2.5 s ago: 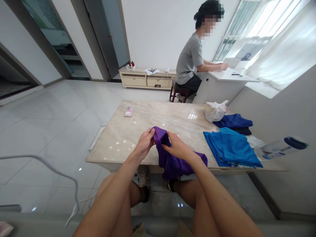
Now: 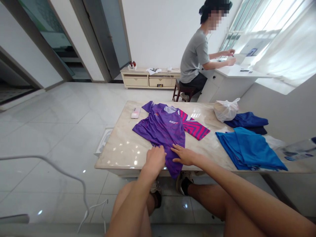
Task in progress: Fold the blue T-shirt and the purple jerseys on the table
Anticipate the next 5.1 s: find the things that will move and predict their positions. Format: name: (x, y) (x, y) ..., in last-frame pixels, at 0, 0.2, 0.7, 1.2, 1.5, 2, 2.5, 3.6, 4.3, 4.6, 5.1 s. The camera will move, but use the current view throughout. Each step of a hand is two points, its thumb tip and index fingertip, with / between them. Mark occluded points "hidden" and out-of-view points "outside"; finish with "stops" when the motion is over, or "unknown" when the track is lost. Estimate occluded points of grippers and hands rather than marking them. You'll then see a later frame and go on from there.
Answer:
purple jersey with pink striped sleeve: (167, 130) (168, 130) (170, 137) (175, 150) (171, 147) (169, 148) (174, 158) (171, 148) (170, 154) (167, 148) (167, 146)
left hand: (165, 153)/(163, 151) (159, 147)/(158, 141) (160, 150)/(157, 149) (164, 167)/(158, 168) (157, 143)/(156, 138) (146, 127)/(142, 123) (156, 151)/(154, 143) (155, 148)/(155, 140) (147, 142)/(145, 136) (145, 129)/(142, 124) (133, 146)/(132, 141)
right hand: (173, 159)/(170, 147) (177, 157)/(174, 150) (193, 152)/(188, 147) (200, 153)/(197, 152) (192, 144)/(191, 138) (195, 129)/(198, 125) (191, 150)/(191, 142) (188, 151)/(185, 144) (195, 142)/(194, 137) (199, 129)/(200, 126) (210, 137)/(212, 135)

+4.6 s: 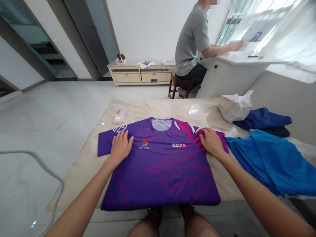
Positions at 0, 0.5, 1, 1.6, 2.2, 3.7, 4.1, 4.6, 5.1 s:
purple jersey with pink striped sleeve: (161, 162) (162, 158) (164, 159) (157, 167) (157, 167) (161, 162) (170, 175) (167, 167) (170, 131)
left hand: (131, 140)/(127, 133) (112, 168)/(112, 159) (114, 168)/(115, 158) (114, 168)/(114, 158) (112, 167)/(113, 157) (150, 162)/(150, 150) (146, 174)/(148, 164) (149, 141)/(145, 140) (145, 97)/(140, 100)
right hand: (201, 136)/(201, 131) (216, 145)/(218, 143) (216, 138)/(217, 136) (196, 149)/(193, 140) (207, 158)/(209, 149) (208, 159)/(210, 150) (209, 161)/(205, 154) (179, 139)/(182, 139) (190, 100)/(188, 99)

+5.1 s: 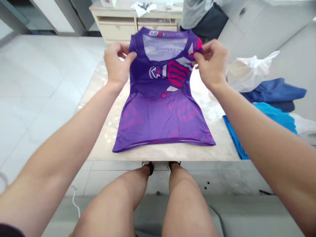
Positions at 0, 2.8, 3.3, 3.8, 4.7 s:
purple jersey with pink striped sleeve: (164, 95) (171, 171) (171, 171) (171, 171) (161, 118)
left hand: (133, 45)/(128, 53) outside outside outside outside

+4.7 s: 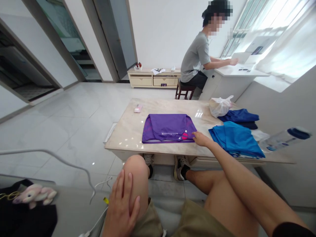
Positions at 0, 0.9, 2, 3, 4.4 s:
purple jersey with pink striped sleeve: (169, 128) (171, 131) (161, 135) (160, 137) (157, 136)
left hand: (134, 193)/(131, 174) (193, 143)/(187, 137) (152, 126)/(152, 131) (153, 132)/(149, 132) (147, 131)/(143, 132)
right hand: (194, 137)/(191, 134) (199, 136)/(196, 138) (168, 119)/(167, 117) (173, 130)/(174, 131) (171, 133)/(173, 134)

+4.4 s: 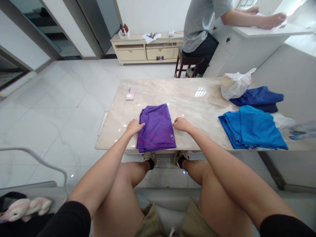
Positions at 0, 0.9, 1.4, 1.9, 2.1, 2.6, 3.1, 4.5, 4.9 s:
purple jersey with pink striped sleeve: (157, 128) (176, 116) (171, 130) (171, 131) (172, 131) (163, 129) (157, 131) (166, 131) (185, 146)
left hand: (144, 124)/(139, 125) (159, 104)/(156, 104) (154, 115)/(156, 114) (161, 143)/(162, 144) (158, 137)/(157, 138) (155, 135)/(153, 136) (152, 134)/(152, 136) (158, 135)/(158, 133) (160, 171)/(160, 167)
right hand: (173, 123)/(175, 124) (195, 102)/(196, 103) (187, 114)/(186, 105) (185, 133)/(183, 133) (183, 125)/(186, 123) (168, 125)/(170, 125) (161, 129)/(163, 128) (171, 129)/(173, 128) (192, 139)/(192, 136)

